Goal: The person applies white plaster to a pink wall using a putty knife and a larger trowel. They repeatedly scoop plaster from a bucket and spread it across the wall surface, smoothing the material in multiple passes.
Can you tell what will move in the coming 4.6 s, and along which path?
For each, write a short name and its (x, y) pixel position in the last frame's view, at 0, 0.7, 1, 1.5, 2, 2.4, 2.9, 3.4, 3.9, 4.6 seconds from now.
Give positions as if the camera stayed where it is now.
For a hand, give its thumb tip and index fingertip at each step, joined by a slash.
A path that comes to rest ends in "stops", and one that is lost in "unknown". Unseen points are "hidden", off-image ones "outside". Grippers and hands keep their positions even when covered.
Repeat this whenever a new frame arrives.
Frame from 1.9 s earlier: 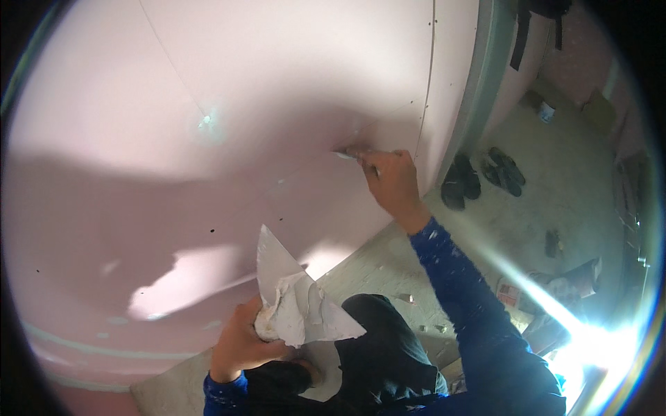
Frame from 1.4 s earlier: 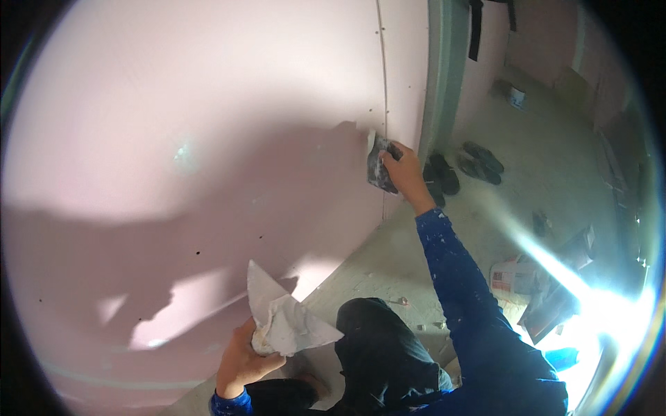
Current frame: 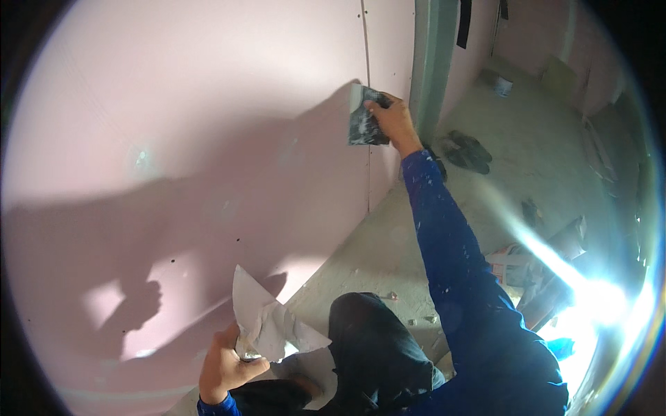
wide putty knife loaded with white plaster: (266, 323) (110, 340) (155, 345) (150, 333) (164, 328) (157, 327) (163, 322) (162, 331) (164, 335) (173, 328)
black rectangular plaster scraper: (367, 115) (258, 244) (243, 244) (264, 249) (234, 258) (272, 237) (260, 260) (283, 271) (282, 288) (279, 270)
left hand: (266, 358)/(258, 328) (157, 362)/(137, 340) (181, 368)/(160, 355) (178, 362)/(163, 345) (187, 360)/(174, 340) (181, 356)/(168, 336) (182, 354)/(169, 331) (185, 362)/(169, 343) (189, 362)/(175, 348) (196, 355)/(178, 339)
right hand: (367, 103)/(370, 101) (267, 260)/(258, 234) (239, 266)/(243, 233) (262, 265)/(260, 236) (240, 267)/(237, 248) (274, 238)/(270, 225) (276, 266)/(261, 245) (281, 280)/(286, 263) (278, 295)/(284, 279) (283, 276)/(283, 266)

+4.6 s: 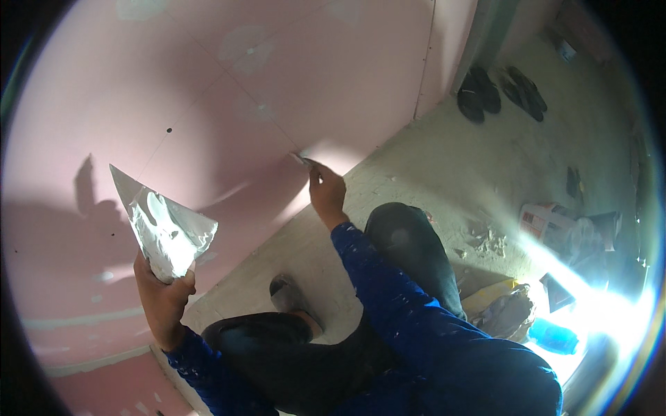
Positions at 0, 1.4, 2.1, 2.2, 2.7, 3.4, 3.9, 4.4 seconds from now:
wide putty knife loaded with white plaster: (164, 229) (97, 248) (99, 236) (99, 238) (99, 250) (104, 240) (107, 242) (78, 269)
black rectangular plaster scraper: (307, 164) (279, 221) (196, 143) (200, 161) (194, 144) (195, 143) (196, 133) (212, 210)
left hand: (189, 263)/(171, 243) (133, 250)/(128, 250) (125, 247)/(121, 246) (125, 248)/(121, 246) (125, 257)/(122, 257) (133, 251)/(128, 251) (132, 253)/(128, 251) (105, 271)/(106, 273)
right hand: (312, 171)/(313, 160) (282, 208)/(277, 198) (209, 173)/(194, 132) (213, 183)/(193, 143) (201, 177)/(196, 130) (207, 173)/(188, 130) (215, 139)/(206, 118) (214, 207)/(214, 197)

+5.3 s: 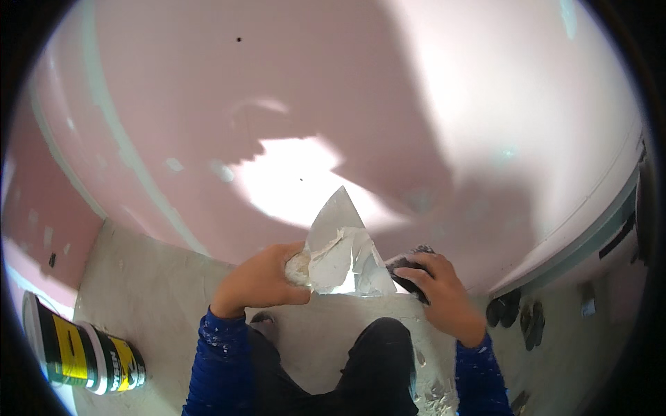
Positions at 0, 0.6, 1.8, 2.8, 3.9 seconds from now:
wide putty knife loaded with white plaster: (341, 255) (310, 298) (97, 115) (116, 96) (95, 105)
black rectangular plaster scraper: (410, 272) (411, 288) (261, 45) (207, 71) (233, 94)
left hand: (306, 294)/(316, 264) (277, 335)/(284, 303) (118, 137)/(124, 143) (132, 125)/(137, 127) (111, 135)/(119, 135)
right hand: (423, 291)/(403, 266) (415, 325)/(384, 329) (261, 66)/(232, 49) (218, 80)/(215, 70) (234, 112)/(230, 105)

